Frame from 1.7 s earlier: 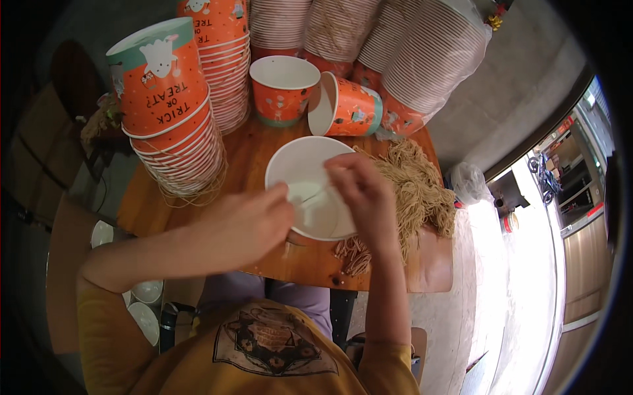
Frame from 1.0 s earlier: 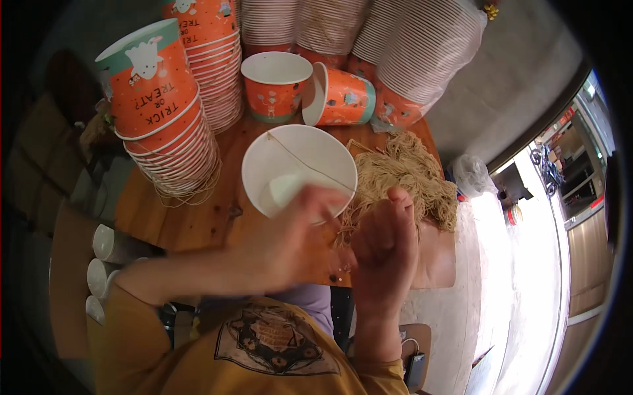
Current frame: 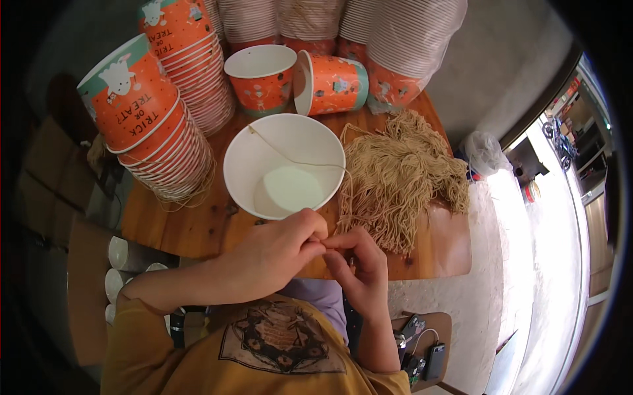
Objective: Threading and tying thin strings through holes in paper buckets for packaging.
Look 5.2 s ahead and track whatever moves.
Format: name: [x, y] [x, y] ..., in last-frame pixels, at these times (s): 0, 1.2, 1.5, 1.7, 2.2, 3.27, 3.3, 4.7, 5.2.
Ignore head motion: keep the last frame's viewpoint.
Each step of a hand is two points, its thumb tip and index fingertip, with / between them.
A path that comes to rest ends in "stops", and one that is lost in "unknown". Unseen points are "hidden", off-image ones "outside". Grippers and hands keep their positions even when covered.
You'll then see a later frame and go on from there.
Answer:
orange paper bucket: [284, 168] [286, 166] [282, 165] [282, 167] [269, 171] [272, 167] [273, 168] [292, 177] [292, 177]
thin tan string: [316, 165] [322, 166] [322, 165] [318, 166] [303, 180] [308, 181] [309, 184] [319, 175] [321, 177]
left hand: [322, 253]/[315, 237] [305, 193]/[316, 179] [312, 199]/[310, 196] [306, 201]/[300, 195] [282, 210]/[285, 193] [301, 201]/[302, 197] [304, 201]/[306, 198] [329, 222]/[325, 223] [333, 225]/[329, 226]
right hand: [326, 255]/[329, 242] [327, 213]/[336, 207] [325, 210]/[335, 205] [329, 210]/[337, 193] [298, 213]/[299, 214] [310, 217]/[314, 204] [315, 218]/[319, 204] [341, 230]/[349, 223] [335, 232]/[343, 226]

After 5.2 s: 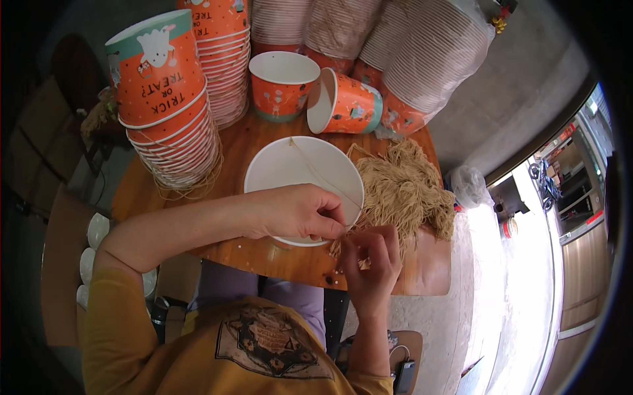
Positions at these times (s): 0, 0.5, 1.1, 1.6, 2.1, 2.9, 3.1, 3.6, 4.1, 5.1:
thin tan string: [336, 191] [305, 173] [314, 177] [311, 178] [313, 180] [319, 184] [320, 179] [313, 169] [311, 168] [311, 180]
left hand: [344, 236]/[338, 237] [343, 232]/[345, 232] [333, 234]/[344, 217] [328, 240]/[325, 230] [332, 235]/[329, 232] [335, 236]/[334, 224] [340, 234]/[346, 214] [334, 223]/[338, 203] [329, 226]/[334, 204] [337, 233]/[345, 209]
right hand: [340, 243]/[351, 238] [331, 245]/[338, 239] [340, 237]/[347, 234] [339, 237]/[347, 236] [338, 236]/[348, 235] [344, 235]/[353, 237] [348, 235]/[356, 236] [341, 235]/[348, 235] [336, 234]/[343, 235] [345, 237]/[350, 233]

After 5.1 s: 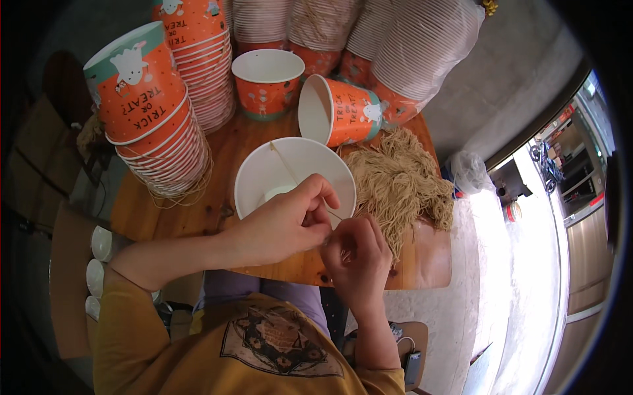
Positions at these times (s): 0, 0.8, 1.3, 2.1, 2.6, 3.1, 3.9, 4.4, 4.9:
thin tan string: [297, 181] [304, 178] [304, 179] [304, 178] [302, 179] [299, 178] [310, 191] [297, 179] [303, 184]
left hand: [325, 234]/[332, 208] [327, 232]/[327, 211] [328, 234]/[331, 212] [328, 233]/[331, 212] [324, 231]/[329, 213] [322, 231]/[324, 214] [328, 229]/[326, 236] [320, 225]/[323, 221] [322, 237]/[319, 225]
right hand: [335, 237]/[339, 233] [346, 234]/[339, 236] [344, 237]/[343, 237] [352, 234]/[346, 232] [345, 238]/[344, 236] [342, 237]/[342, 235] [336, 238]/[336, 235] stops

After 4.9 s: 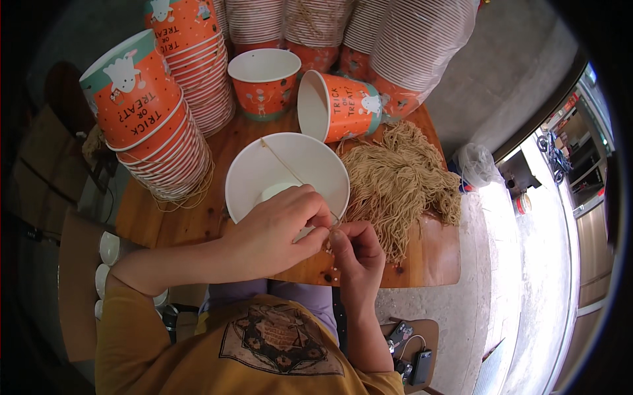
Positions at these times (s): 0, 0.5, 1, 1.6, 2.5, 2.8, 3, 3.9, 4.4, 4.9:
left hand: [321, 235]/[317, 223] [322, 225]/[318, 225] [325, 220]/[326, 223] [323, 225]/[316, 225] [325, 228]/[321, 229] [321, 242]/[322, 229] [323, 239]/[320, 224] [324, 234]/[320, 225] [318, 218]/[315, 211] [318, 224]/[319, 205]
right hand: [333, 233]/[336, 235] [331, 232]/[336, 232] [328, 234]/[338, 233] [329, 233]/[336, 235] [340, 230]/[336, 232] [343, 231]/[340, 232] [346, 231]/[341, 232] [339, 236]/[348, 226] [335, 235]/[341, 229] [318, 239]/[331, 218]

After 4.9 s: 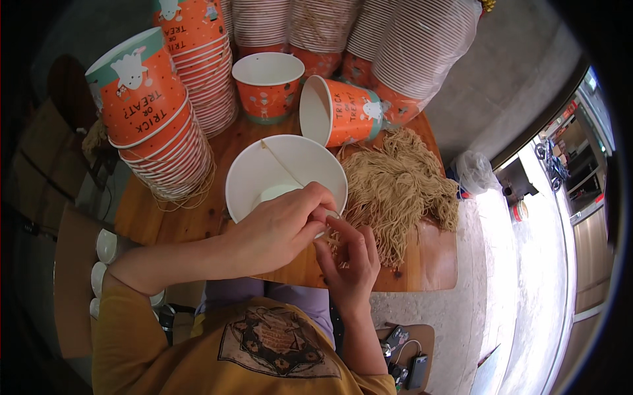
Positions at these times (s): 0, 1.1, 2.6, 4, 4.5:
orange paper bucket: [286, 187] [286, 187] [286, 187] [274, 215] [287, 198]
thin tan string: [299, 183] [308, 187] [314, 190] [304, 180] [313, 165]
left hand: [322, 227]/[323, 209] [324, 240]/[323, 228] [320, 236]/[332, 226] [281, 225]/[274, 221] [277, 241]/[269, 229]
right hand: [320, 243]/[333, 222] [340, 248]/[350, 241] [325, 245]/[339, 245] [295, 208]/[303, 207] [304, 191]/[311, 193]

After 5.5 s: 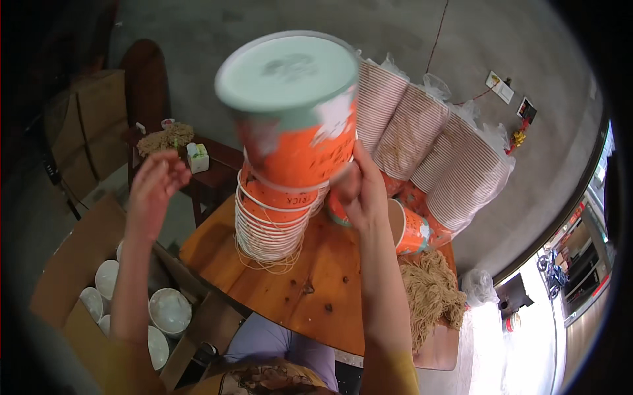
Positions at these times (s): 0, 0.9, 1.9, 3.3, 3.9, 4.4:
orange paper bucket: [292, 111] [278, 146] stops
orange paper bucket: [405, 228] [399, 229] [362, 257] stops
thin tan string: hidden hidden hidden [396, 325] [389, 326] [362, 324]
left hand: [162, 162]/[174, 153] [400, 197]/[394, 214] [333, 273]/[352, 270] [391, 317]/[389, 314] [389, 312]/[384, 312] [355, 322]/[355, 318]
right hand: [358, 147]/[352, 161] [370, 299]/[363, 301] [395, 320]/[397, 317] [404, 328]/[403, 329] [399, 329]/[400, 330] [361, 330]/[365, 316]

